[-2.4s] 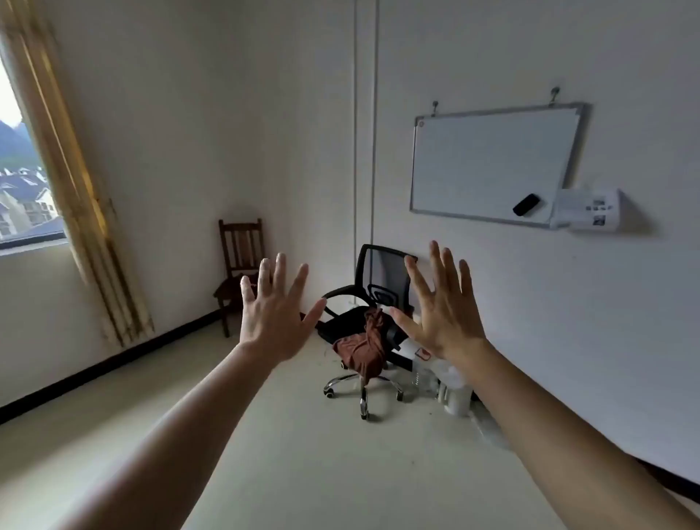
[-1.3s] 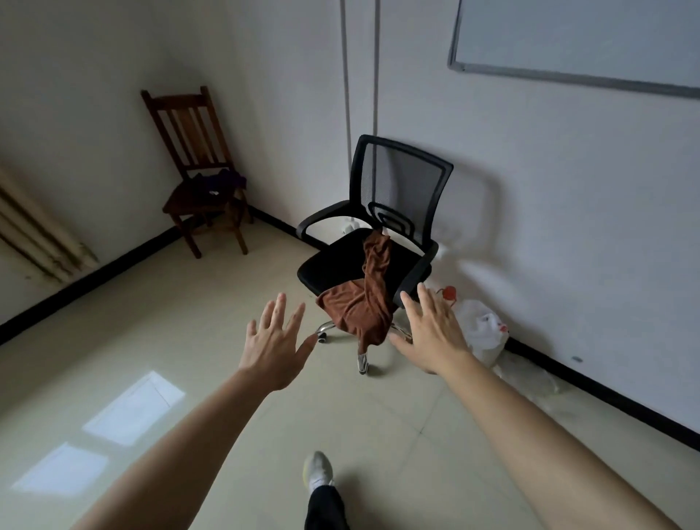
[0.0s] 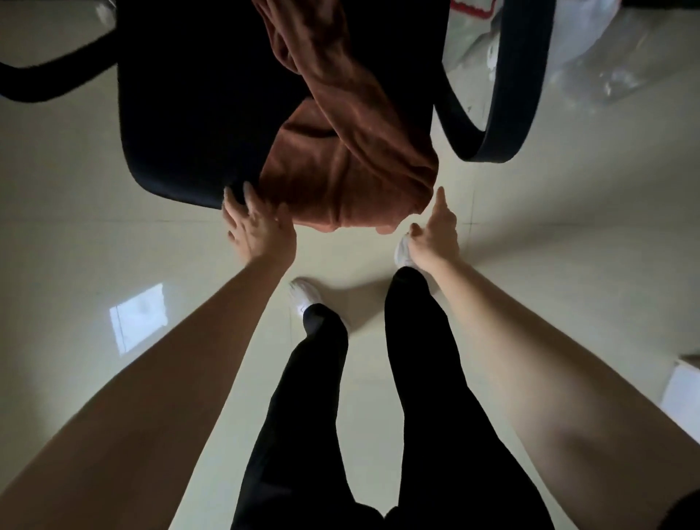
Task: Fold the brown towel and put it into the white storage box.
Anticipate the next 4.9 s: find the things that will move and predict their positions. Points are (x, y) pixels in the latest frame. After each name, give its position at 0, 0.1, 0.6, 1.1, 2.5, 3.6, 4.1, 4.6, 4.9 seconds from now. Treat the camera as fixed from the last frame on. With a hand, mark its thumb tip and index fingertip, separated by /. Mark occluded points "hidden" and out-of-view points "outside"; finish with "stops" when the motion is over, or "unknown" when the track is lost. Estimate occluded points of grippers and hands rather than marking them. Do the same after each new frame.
brown towel: (346, 148) (344, 153) (294, 190) (197, 187) hidden hidden hidden (240, 380) (282, 426)
left hand: (283, 210)/(245, 187) (277, 210)/(253, 197) (183, 240)/(169, 241) outside unknown
right hand: (411, 225)/(434, 193) (399, 224)/(410, 216) (389, 235)/(394, 228) (339, 314)/(360, 139) unknown

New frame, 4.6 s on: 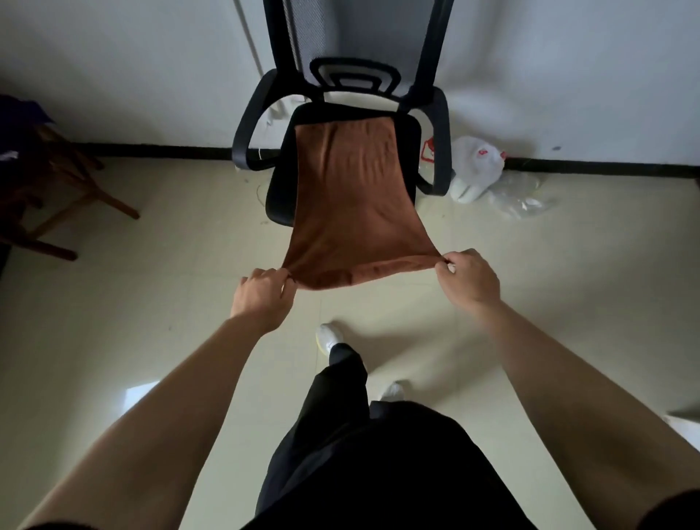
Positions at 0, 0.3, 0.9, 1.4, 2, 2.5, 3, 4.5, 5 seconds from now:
brown towel: (354, 210) (365, 239) (343, 173) (348, 177) (351, 180) (348, 177) (349, 181) (349, 145) (339, 79)
left hand: (288, 277)/(284, 288) (291, 311)/(289, 321) (271, 195)/(276, 199) (283, 145)/(284, 152) (292, 148)/(285, 152) (298, 203)/(295, 216) (315, 229)/(313, 236) (270, 155)/(268, 146) (252, 48)/(246, 34)
right hand: (445, 262)/(441, 264) (455, 291)/(448, 289) (417, 180)/(417, 183) (399, 135)/(404, 138) (394, 135)/(402, 135) (392, 184)/(405, 180) (403, 204)/(414, 215) (415, 112)/(421, 107) (417, 15)/(421, 13)

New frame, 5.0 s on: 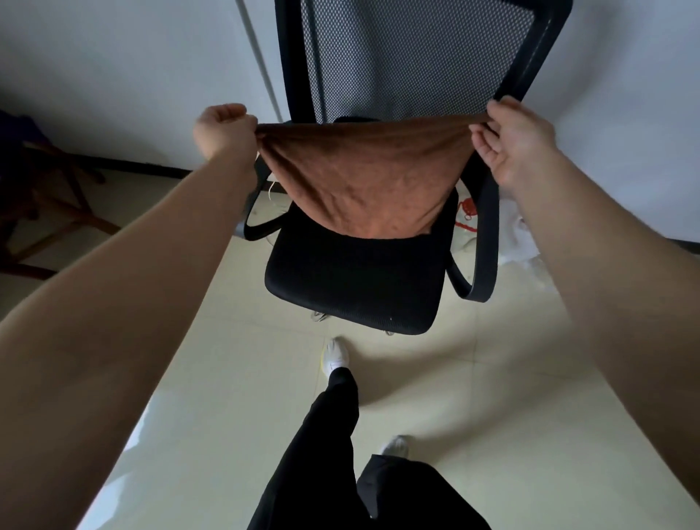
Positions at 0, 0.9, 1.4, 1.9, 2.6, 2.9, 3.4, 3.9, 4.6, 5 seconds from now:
brown towel: (366, 175) (358, 278) (354, 249) (356, 239) (356, 238) (366, 243) (366, 241) (328, 238) (332, 245) (333, 246)
left hand: (253, 126)/(246, 111) (287, 347)/(299, 333) (289, 252)/(284, 242) (287, 211)/(287, 205) (362, 260)/(355, 225) (376, 266)/(365, 228) (341, 266)/(338, 239) (278, 234)/(290, 240) (303, 239)/(302, 243) (315, 251)/(299, 225)
right hand: (486, 105)/(492, 101) (428, 338)/(425, 331) (422, 241)/(417, 232) (414, 205)/(416, 208) (405, 225)/(420, 240) (416, 228)/(429, 241) (414, 228)/(420, 233) (323, 222)/(329, 223) (375, 232)/(377, 232) (353, 243)/(360, 224)

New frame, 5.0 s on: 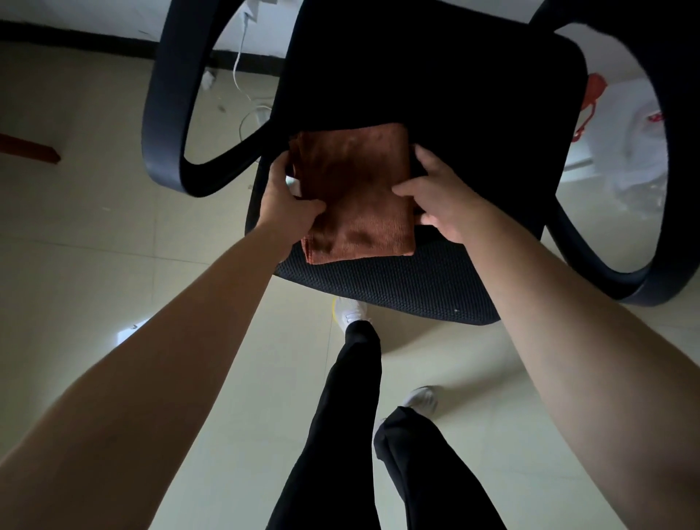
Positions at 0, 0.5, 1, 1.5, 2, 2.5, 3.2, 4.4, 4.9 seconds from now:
brown towel: (355, 193) (428, 203) hidden hidden hidden hidden outside outside outside
left hand: (323, 204)/(290, 153) (383, 214)/(381, 158) unknown
right hand: (391, 189)/(401, 148) (490, 220)/(488, 155) unknown

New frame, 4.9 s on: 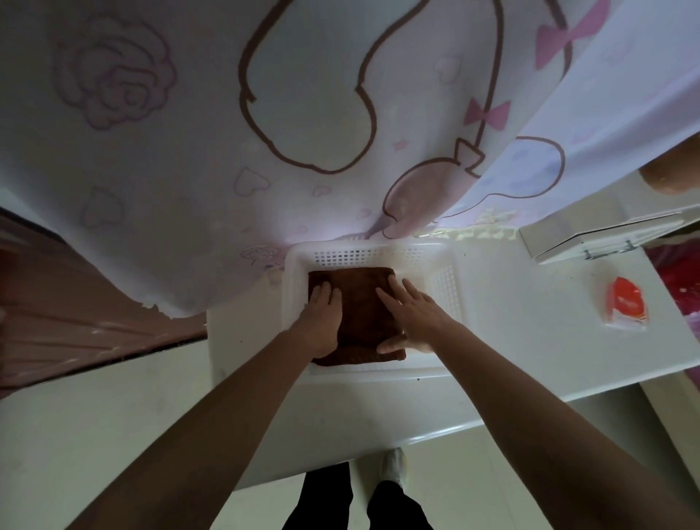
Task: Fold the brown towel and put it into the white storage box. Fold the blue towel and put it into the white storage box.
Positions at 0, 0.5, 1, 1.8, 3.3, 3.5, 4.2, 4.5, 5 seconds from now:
brown towel: (357, 315) (375, 366) hidden hidden hidden hidden hidden hidden hidden
left hand: (328, 330)/(335, 283) (204, 334)/(170, 284) unknown
right hand: (375, 344)/(380, 283) (334, 269)/(336, 205) unknown

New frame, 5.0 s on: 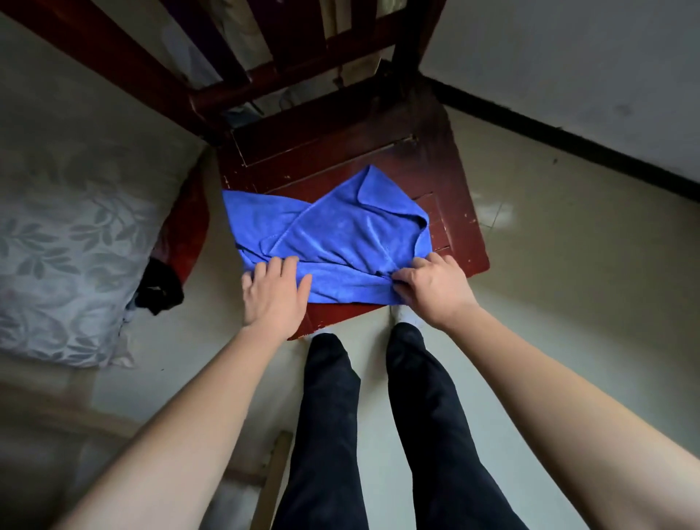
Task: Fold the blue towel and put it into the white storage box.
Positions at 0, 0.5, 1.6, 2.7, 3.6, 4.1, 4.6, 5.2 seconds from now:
blue towel: (334, 240) (329, 243) hidden hidden outside (405, 451) (381, 322) (344, 229)
left hand: (306, 277)/(292, 261) (285, 246)/(278, 245) unknown
right hand: (396, 284)/(398, 284) (376, 197)/(386, 188) unknown

